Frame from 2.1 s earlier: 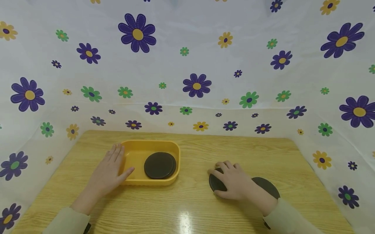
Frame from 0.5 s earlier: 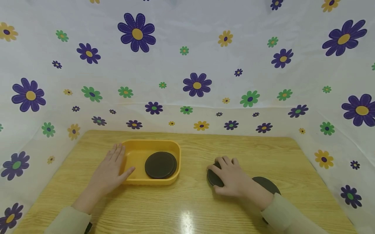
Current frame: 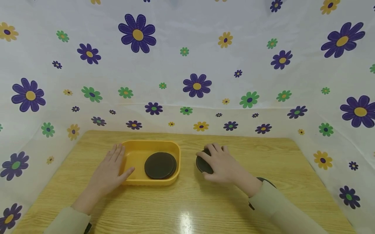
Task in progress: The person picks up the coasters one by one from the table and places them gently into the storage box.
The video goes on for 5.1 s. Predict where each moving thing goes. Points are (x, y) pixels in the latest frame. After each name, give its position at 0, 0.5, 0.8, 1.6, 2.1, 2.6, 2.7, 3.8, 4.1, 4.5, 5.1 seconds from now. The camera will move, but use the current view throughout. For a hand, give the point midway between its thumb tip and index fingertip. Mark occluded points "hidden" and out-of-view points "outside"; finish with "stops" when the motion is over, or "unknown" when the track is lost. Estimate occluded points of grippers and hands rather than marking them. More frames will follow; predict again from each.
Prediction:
round black coaster: (210, 162) (191, 153) (179, 151) (162, 156) (161, 161) stops
right hand: (200, 162) (181, 153) (171, 152) (154, 158) (152, 161) (153, 162) (153, 162) (168, 161) (177, 163) (193, 166) (213, 174)

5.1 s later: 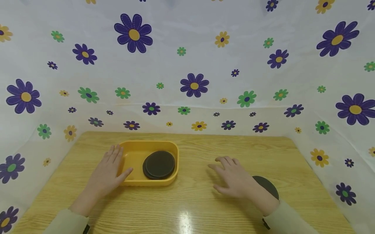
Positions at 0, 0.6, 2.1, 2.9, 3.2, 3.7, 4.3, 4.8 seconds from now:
round black coaster: (263, 191) (263, 191) (262, 191) (262, 188) (261, 185) (251, 173) (235, 160) (218, 155)
right hand: (211, 173) (226, 175) (245, 186) (245, 185) (245, 180) (237, 168) (223, 158) (206, 155)

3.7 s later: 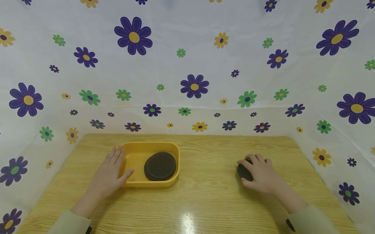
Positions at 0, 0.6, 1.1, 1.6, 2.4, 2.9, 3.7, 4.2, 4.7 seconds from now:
round black coaster: (253, 173) (236, 161) (219, 156) (199, 153) (175, 155) (162, 158) (160, 166) stops
right hand: (239, 169) (224, 159) (207, 155) (188, 154) (166, 157) (153, 160) (151, 165) (151, 164) (154, 162)

